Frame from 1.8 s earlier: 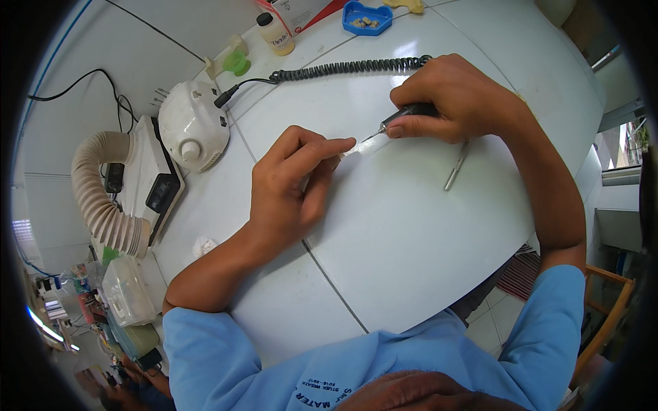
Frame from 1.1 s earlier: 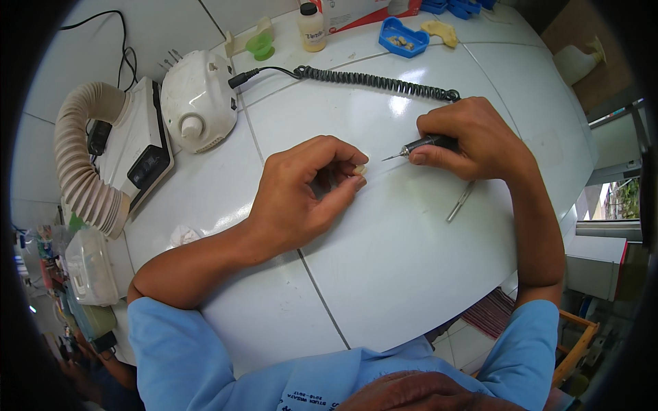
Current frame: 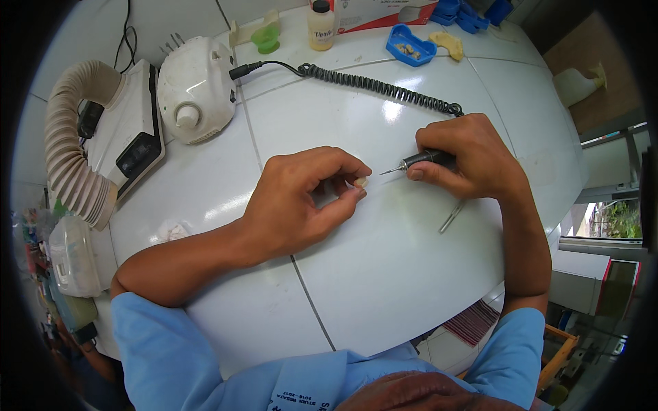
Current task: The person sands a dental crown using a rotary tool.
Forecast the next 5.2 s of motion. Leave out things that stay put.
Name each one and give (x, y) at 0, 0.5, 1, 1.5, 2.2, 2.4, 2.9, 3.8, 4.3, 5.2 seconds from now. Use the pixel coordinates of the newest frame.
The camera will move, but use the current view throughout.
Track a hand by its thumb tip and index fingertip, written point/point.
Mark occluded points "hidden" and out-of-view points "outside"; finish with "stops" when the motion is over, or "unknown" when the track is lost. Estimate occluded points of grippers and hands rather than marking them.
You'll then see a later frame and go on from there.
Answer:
black rotary tool handpiece with coiled cord: (433, 157) (428, 166) (426, 169) (421, 198) (438, 170) (445, 157) (438, 174) (430, 181) (425, 182) (422, 187)
small ivory dental crown: (361, 182) (361, 194) (361, 193) (361, 201) (357, 174) (356, 168) (367, 181) (369, 191) (369, 195) (367, 197)
left hand: (354, 194)/(361, 176) (347, 201)/(367, 185) (349, 204)/(353, 183) (346, 215)/(351, 194) (347, 194)/(351, 184) (347, 177)/(348, 167) (352, 194)/(367, 176) (350, 197)/(372, 184) (350, 200)/(370, 187) (350, 203)/(365, 194)
right hand: (406, 178)/(439, 161) (402, 191)/(437, 166) (400, 189)/(432, 166) (403, 216)/(428, 192) (414, 191)/(440, 168) (416, 177)/(441, 156) (407, 202)/(437, 170) (399, 208)/(429, 172) (395, 207)/(428, 175) (392, 211)/(427, 182)

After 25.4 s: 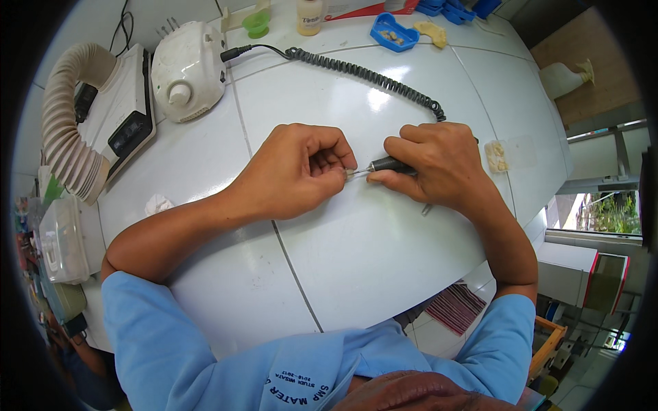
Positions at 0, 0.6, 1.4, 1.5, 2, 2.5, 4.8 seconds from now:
black rotary tool handpiece with coiled cord: (398, 164) (421, 136) (420, 140) (420, 140) (422, 140) (425, 143) hidden
small ivory dental crown: (349, 174) (340, 149) (336, 149) (336, 149) (333, 148) (336, 156) (328, 143)
left hand: (344, 176)/(347, 174) (336, 155)/(337, 145) (304, 154)/(322, 146) (304, 146)/(321, 140) (325, 155)/(326, 144) (325, 161)/(330, 145) (331, 154)/(335, 139)
right hand: (373, 179)/(404, 161) (392, 149)/(424, 140) (394, 155)/(425, 142) (393, 155)/(426, 143) (394, 158)/(428, 144) (396, 163)/(432, 146) unknown

